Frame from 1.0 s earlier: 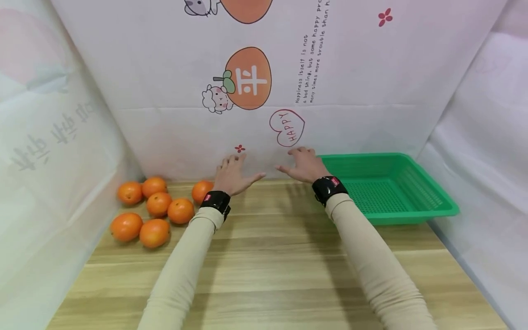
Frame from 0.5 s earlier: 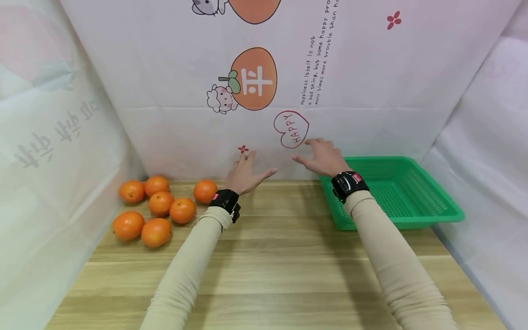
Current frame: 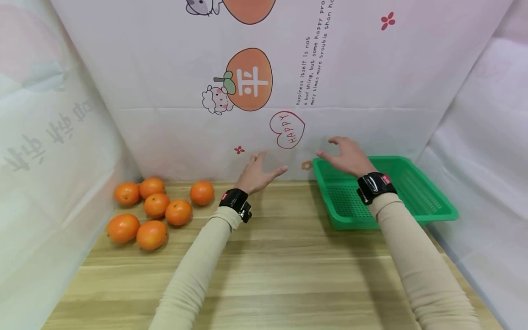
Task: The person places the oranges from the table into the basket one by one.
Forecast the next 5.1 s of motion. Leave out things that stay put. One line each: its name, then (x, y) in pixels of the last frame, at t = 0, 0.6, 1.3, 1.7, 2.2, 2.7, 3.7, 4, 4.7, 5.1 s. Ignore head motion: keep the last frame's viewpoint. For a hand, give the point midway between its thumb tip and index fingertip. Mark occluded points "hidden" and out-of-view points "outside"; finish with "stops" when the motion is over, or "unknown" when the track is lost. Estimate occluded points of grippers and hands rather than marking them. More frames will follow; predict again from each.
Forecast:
green plastic basket: (380, 193) (380, 193) (380, 193) (380, 193) (380, 193) (379, 191) (377, 191) (377, 191) (372, 191) (369, 192)
left hand: (281, 159) (298, 166) (310, 178) (318, 181) (324, 186) (335, 188) (334, 189) (333, 189) (329, 191) (325, 191)
right hand: (328, 146) (374, 151) (407, 168) (427, 181) (436, 188) (439, 193) stops

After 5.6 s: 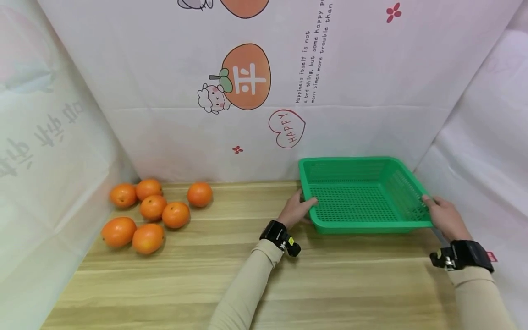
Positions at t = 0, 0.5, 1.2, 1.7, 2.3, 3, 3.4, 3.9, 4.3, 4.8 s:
green plastic basket: (365, 195) (356, 196) (344, 197) (334, 200) (317, 200) (297, 199) (286, 199) (277, 200) stops
left hand: (321, 193) (312, 196) (299, 198) (288, 202) (270, 202) (252, 202) (240, 202) (231, 200) stops
right hand: (436, 195) (426, 196) (415, 198) (397, 205) (374, 210) (353, 205) (343, 204) (334, 204) (332, 204) (330, 200)

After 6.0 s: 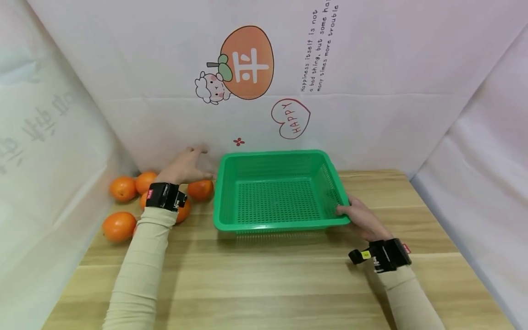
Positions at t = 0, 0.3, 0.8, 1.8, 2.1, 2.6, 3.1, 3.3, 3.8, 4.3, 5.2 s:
orange: (200, 188) (200, 188) (200, 188) (202, 188) (202, 188) (201, 188) (200, 187) (199, 188) (196, 181) (195, 173) hidden
left hand: (216, 163) (218, 167) (217, 180) (214, 185) (215, 183) (214, 184) (216, 185) (215, 187) (213, 181) (211, 175) unknown

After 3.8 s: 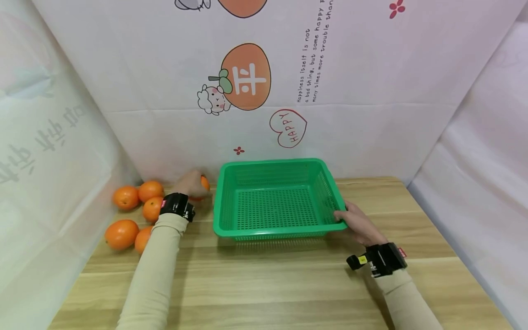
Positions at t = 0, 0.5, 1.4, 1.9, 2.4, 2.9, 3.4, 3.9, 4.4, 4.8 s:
orange: (198, 187) (197, 179) hidden hidden (244, 175) (254, 177) (263, 180) (273, 182) (281, 181) (288, 181)

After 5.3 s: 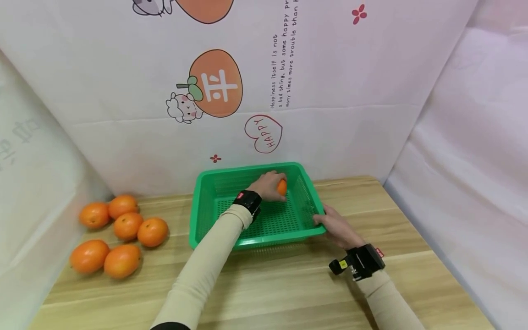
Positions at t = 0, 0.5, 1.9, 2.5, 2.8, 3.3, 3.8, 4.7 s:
left hand: (292, 192) (296, 193) (299, 195) (299, 192) (299, 186) (305, 177) (308, 177) (270, 180)

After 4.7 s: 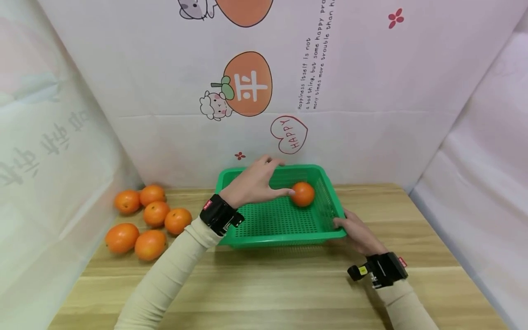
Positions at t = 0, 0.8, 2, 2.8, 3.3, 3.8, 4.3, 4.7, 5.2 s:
left hand: (295, 179) (262, 178) (210, 187) (199, 205) (196, 211) (195, 218) (203, 220) stops

